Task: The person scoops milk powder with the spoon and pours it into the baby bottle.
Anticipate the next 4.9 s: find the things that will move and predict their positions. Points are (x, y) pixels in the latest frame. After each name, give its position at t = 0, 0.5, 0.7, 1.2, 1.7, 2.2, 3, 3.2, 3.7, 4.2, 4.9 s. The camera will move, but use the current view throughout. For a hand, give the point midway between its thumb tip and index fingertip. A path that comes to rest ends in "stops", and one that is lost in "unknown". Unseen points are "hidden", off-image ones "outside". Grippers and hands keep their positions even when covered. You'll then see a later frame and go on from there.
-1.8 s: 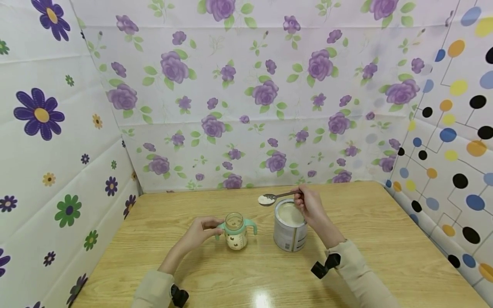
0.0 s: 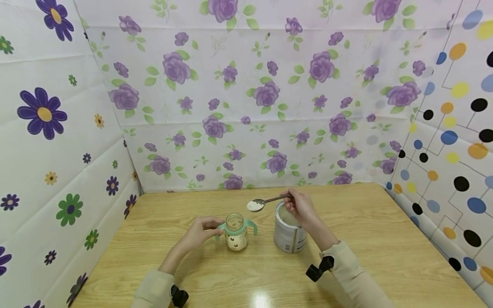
dark brown spoon: (267, 201) (262, 202) (262, 203) (258, 205) (254, 207) (249, 210) (244, 214) (244, 215) (241, 218) (241, 222) (246, 218)
right hand: (281, 190) (276, 191) (275, 192) (271, 194) (267, 194) (262, 196) (249, 202) (248, 205) (241, 215) (242, 227) (249, 216)

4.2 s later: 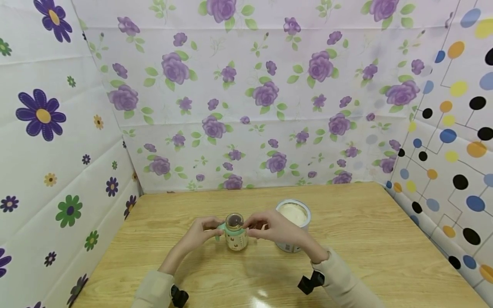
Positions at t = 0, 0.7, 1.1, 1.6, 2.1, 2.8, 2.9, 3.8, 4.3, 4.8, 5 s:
dark brown spoon: (241, 222) (245, 218) (249, 214) (251, 212) (258, 210) (263, 209) (265, 208) (275, 201) (280, 199) (286, 199) (287, 198)
right hand: (242, 227) (249, 216) (257, 203) (262, 199) (268, 196) (276, 195) (278, 193) (291, 190) (296, 188) (300, 187) (302, 186)

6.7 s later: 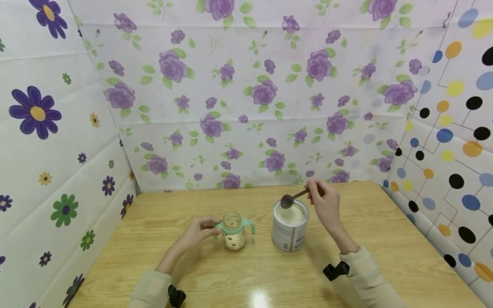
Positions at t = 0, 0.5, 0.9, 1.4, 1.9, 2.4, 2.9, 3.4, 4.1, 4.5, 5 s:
dark brown spoon: (296, 197) (297, 200) (296, 202) (298, 206) (299, 211) (303, 210) (303, 205) stops
right hand: (303, 184) (299, 189) (294, 195) (294, 200) (296, 199) (304, 194) (313, 190) (316, 189) (317, 190) (317, 192) (315, 195)

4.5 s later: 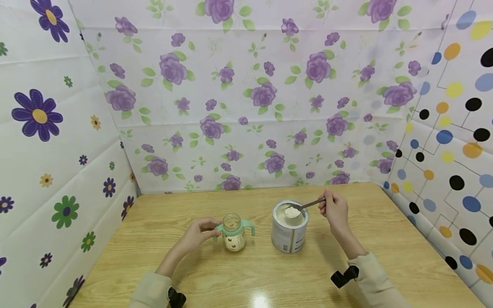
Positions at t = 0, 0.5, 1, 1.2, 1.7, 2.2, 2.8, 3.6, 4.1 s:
dark brown spoon: (304, 206) (304, 205) (301, 202) (300, 201) (296, 199) (292, 200) (288, 200) (284, 200) (281, 200)
right hand: (317, 193) (314, 196) (312, 193) (310, 192) (308, 189) (305, 189) (301, 190) (297, 189) (295, 188)

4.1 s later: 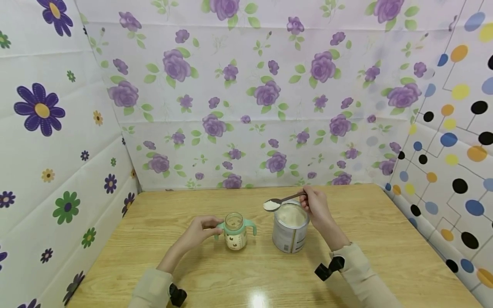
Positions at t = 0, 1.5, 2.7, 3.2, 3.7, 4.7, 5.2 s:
dark brown spoon: (283, 200) (275, 200) (266, 202) (260, 204) (257, 206) (248, 210) (244, 212)
right hand: (297, 188) (289, 188) (279, 189) (274, 190) (271, 192) (260, 194) (252, 197)

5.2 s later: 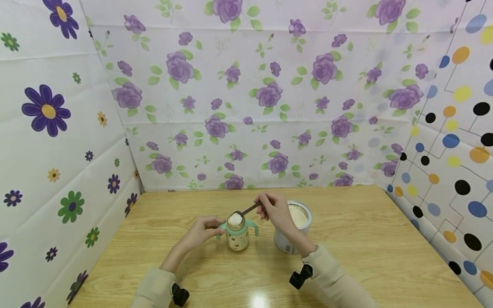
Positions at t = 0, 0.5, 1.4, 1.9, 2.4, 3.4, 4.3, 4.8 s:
dark brown spoon: (246, 212) (243, 220) (242, 222) (246, 215) (252, 210) (264, 206) (272, 205) (276, 204)
right hand: (254, 198) (245, 213) (246, 218) (255, 207) (262, 202) (276, 195) (284, 193) (289, 192)

